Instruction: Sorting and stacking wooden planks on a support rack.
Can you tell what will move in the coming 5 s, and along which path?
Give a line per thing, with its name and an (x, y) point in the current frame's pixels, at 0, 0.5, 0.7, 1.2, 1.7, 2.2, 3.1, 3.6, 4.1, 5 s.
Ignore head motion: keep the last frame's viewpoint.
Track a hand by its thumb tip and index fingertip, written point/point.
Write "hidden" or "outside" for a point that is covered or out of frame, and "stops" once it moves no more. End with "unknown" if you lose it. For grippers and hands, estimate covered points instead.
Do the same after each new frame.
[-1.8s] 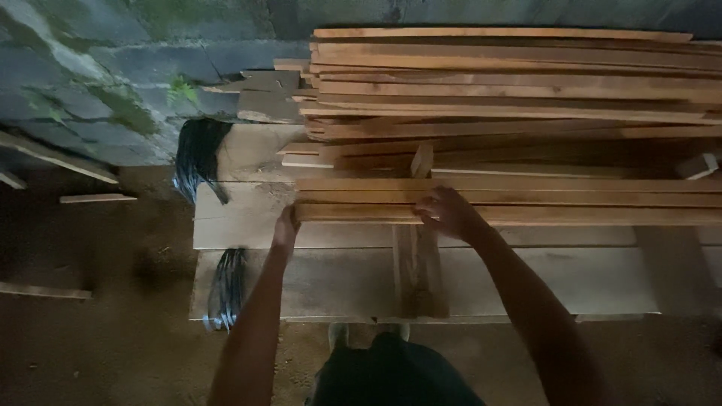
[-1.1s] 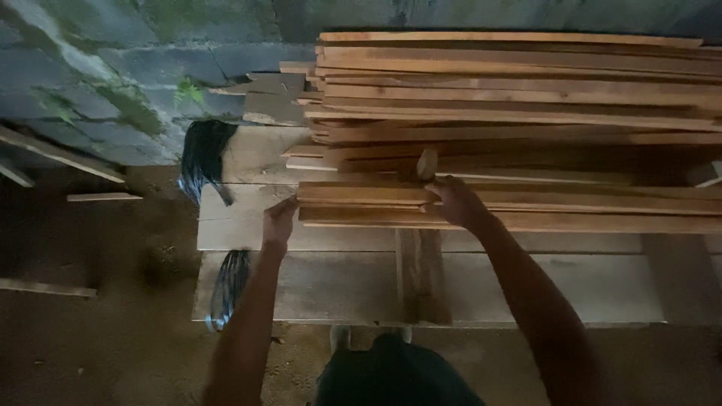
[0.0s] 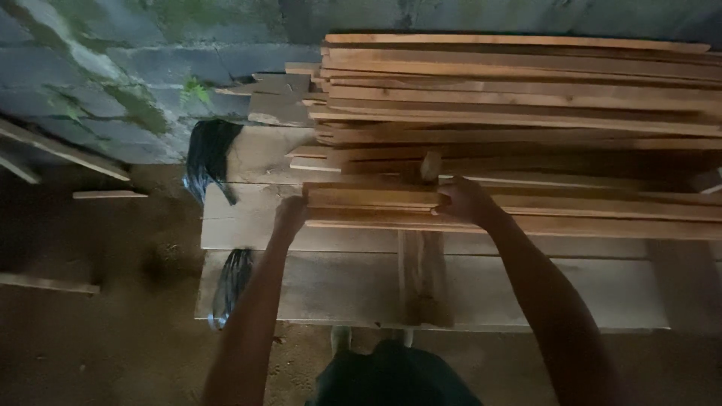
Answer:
bunch of long wooden slats: (544, 205) (564, 208) (564, 208) (566, 210) (565, 210) (564, 209) (544, 208) stops
left hand: (304, 214)/(305, 213) (314, 206)/(308, 211) (323, 209)/(313, 210) (316, 219)/(310, 216) (307, 211)/(297, 212) (294, 210)/(297, 204) (310, 220)/(313, 202) (311, 231)/(316, 208) (298, 218)/(303, 199) (310, 219)/(309, 203)
right hand: (436, 212)/(445, 203) (464, 217)/(473, 209) (465, 216)/(471, 207) (465, 216)/(468, 202) (468, 217)/(467, 197) (466, 217)/(473, 210) (437, 215)/(443, 201) (431, 215)/(436, 201) (433, 214)/(435, 194) (440, 208)/(434, 193)

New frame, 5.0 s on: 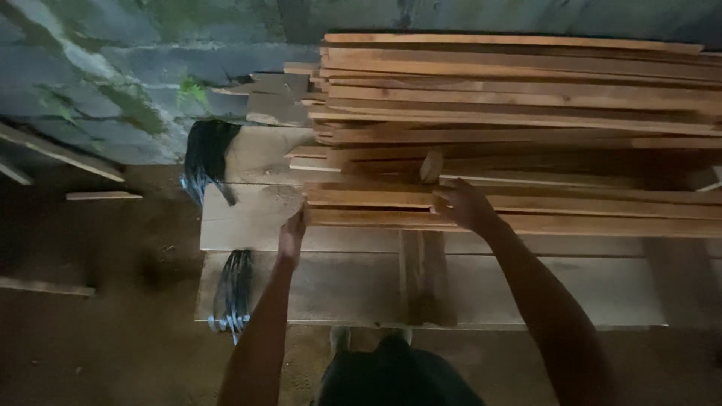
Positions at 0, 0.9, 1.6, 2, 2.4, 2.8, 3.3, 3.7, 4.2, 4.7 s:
left hand: (306, 219)/(306, 203) (296, 211)/(301, 201) (293, 208)/(294, 194) (292, 193)/(299, 182) (297, 190)/(301, 185) (309, 194)/(301, 201) (308, 192)/(303, 200) (305, 190)/(305, 192) (305, 191)/(310, 189) (294, 192)/(302, 185)
right hand: (437, 206)/(431, 191) (432, 208)/(432, 196) (424, 202)/(428, 193) (412, 197)/(412, 180) (405, 195)/(407, 189) (415, 193)/(420, 191) (411, 197)/(417, 195) (401, 192)/(404, 185) (390, 195)/(392, 188) (391, 196)/(391, 183)

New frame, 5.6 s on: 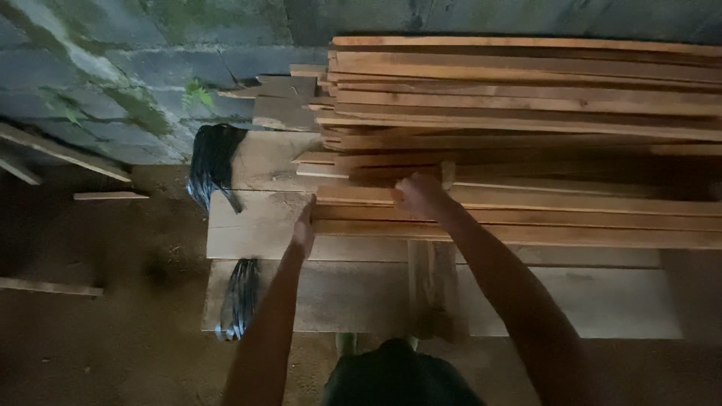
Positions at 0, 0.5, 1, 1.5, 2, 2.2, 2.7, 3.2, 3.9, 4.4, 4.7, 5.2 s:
left hand: (309, 202)/(313, 195) (310, 203)/(318, 197) (314, 207)/(316, 199) (312, 202)/(316, 196) (322, 208)/(317, 195) (320, 210)/(313, 186) (373, 244)/(379, 196) (384, 243)/(389, 192) (389, 239)/(395, 190) stops
right hand: (400, 200)/(405, 197) (393, 204)/(402, 203) (396, 201)/(398, 202) (400, 207)/(407, 210) (395, 206)/(394, 193) (396, 219)/(397, 188) (451, 236)/(445, 206) (442, 235)/(442, 207) (470, 199)/(477, 202) (464, 201)/(467, 194) (483, 222)/(480, 196) (492, 217)/(488, 195)

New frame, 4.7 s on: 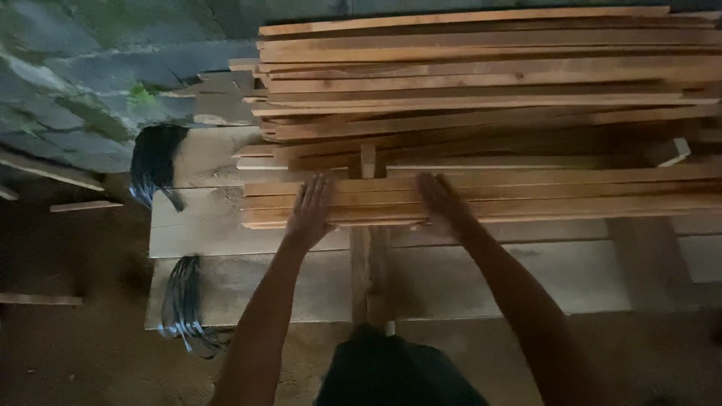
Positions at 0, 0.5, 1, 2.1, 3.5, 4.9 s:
left hand: (331, 232)/(328, 182) (335, 232)/(331, 184) (345, 224)/(345, 186) (388, 222)/(399, 183) (503, 221)/(509, 186) (502, 219)/(520, 181)
right hand: (420, 209)/(412, 183) (425, 203)/(417, 182) (420, 224)/(424, 178) (540, 226)/(535, 180) (533, 231)/(535, 184) (603, 202)/(604, 180)

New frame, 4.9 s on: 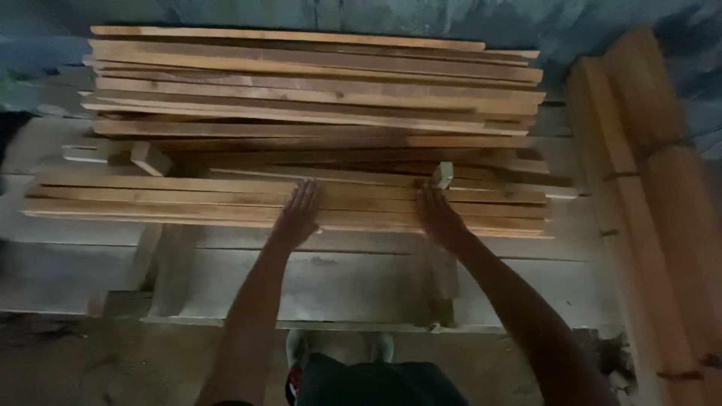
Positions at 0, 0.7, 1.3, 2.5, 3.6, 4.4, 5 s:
bunch of long wooden slats: (296, 217) (296, 217) (296, 217) (301, 214) (291, 263) (288, 278) (282, 283)
left hand: (313, 224)/(317, 186) (292, 226)/(300, 187) (211, 237)/(215, 193) (227, 212)/(232, 216) (215, 259)/(218, 262) (213, 276)/(216, 281) (208, 288)/(195, 304)
right hand: (423, 212)/(416, 190) (359, 233)/(357, 184) (375, 246)/(369, 196) (396, 212)/(399, 225) (403, 256)/(399, 260) (401, 273)/(403, 279) (397, 299)/(420, 292)

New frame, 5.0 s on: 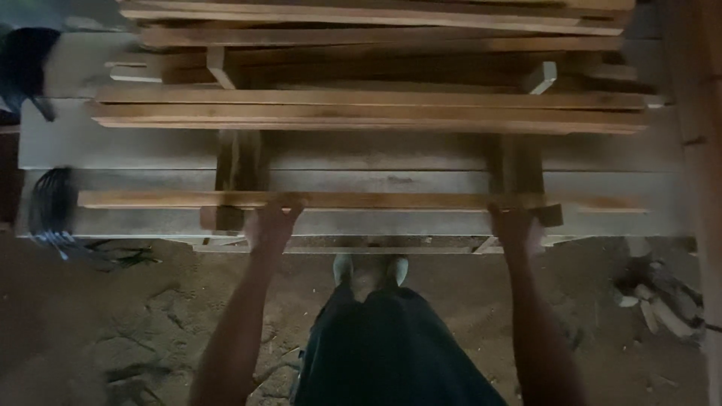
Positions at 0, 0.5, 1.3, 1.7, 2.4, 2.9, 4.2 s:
bunch of long wooden slats: (369, 117) (369, 117) (369, 117) (369, 117) (369, 117) (373, 130) (377, 140)
left hand: (301, 201)/(287, 219) (307, 217)/(298, 194) (345, 206)/(342, 204) (317, 209)/(311, 199) (325, 197)/(313, 200) (289, 126)/(285, 148) (295, 138)/(292, 143)
right hand: (485, 218)/(503, 213) (483, 216)/(487, 192) (413, 208)/(410, 196) (460, 208)/(458, 203) (452, 204)/(458, 201) (487, 124)/(480, 140) (459, 156)/(469, 145)

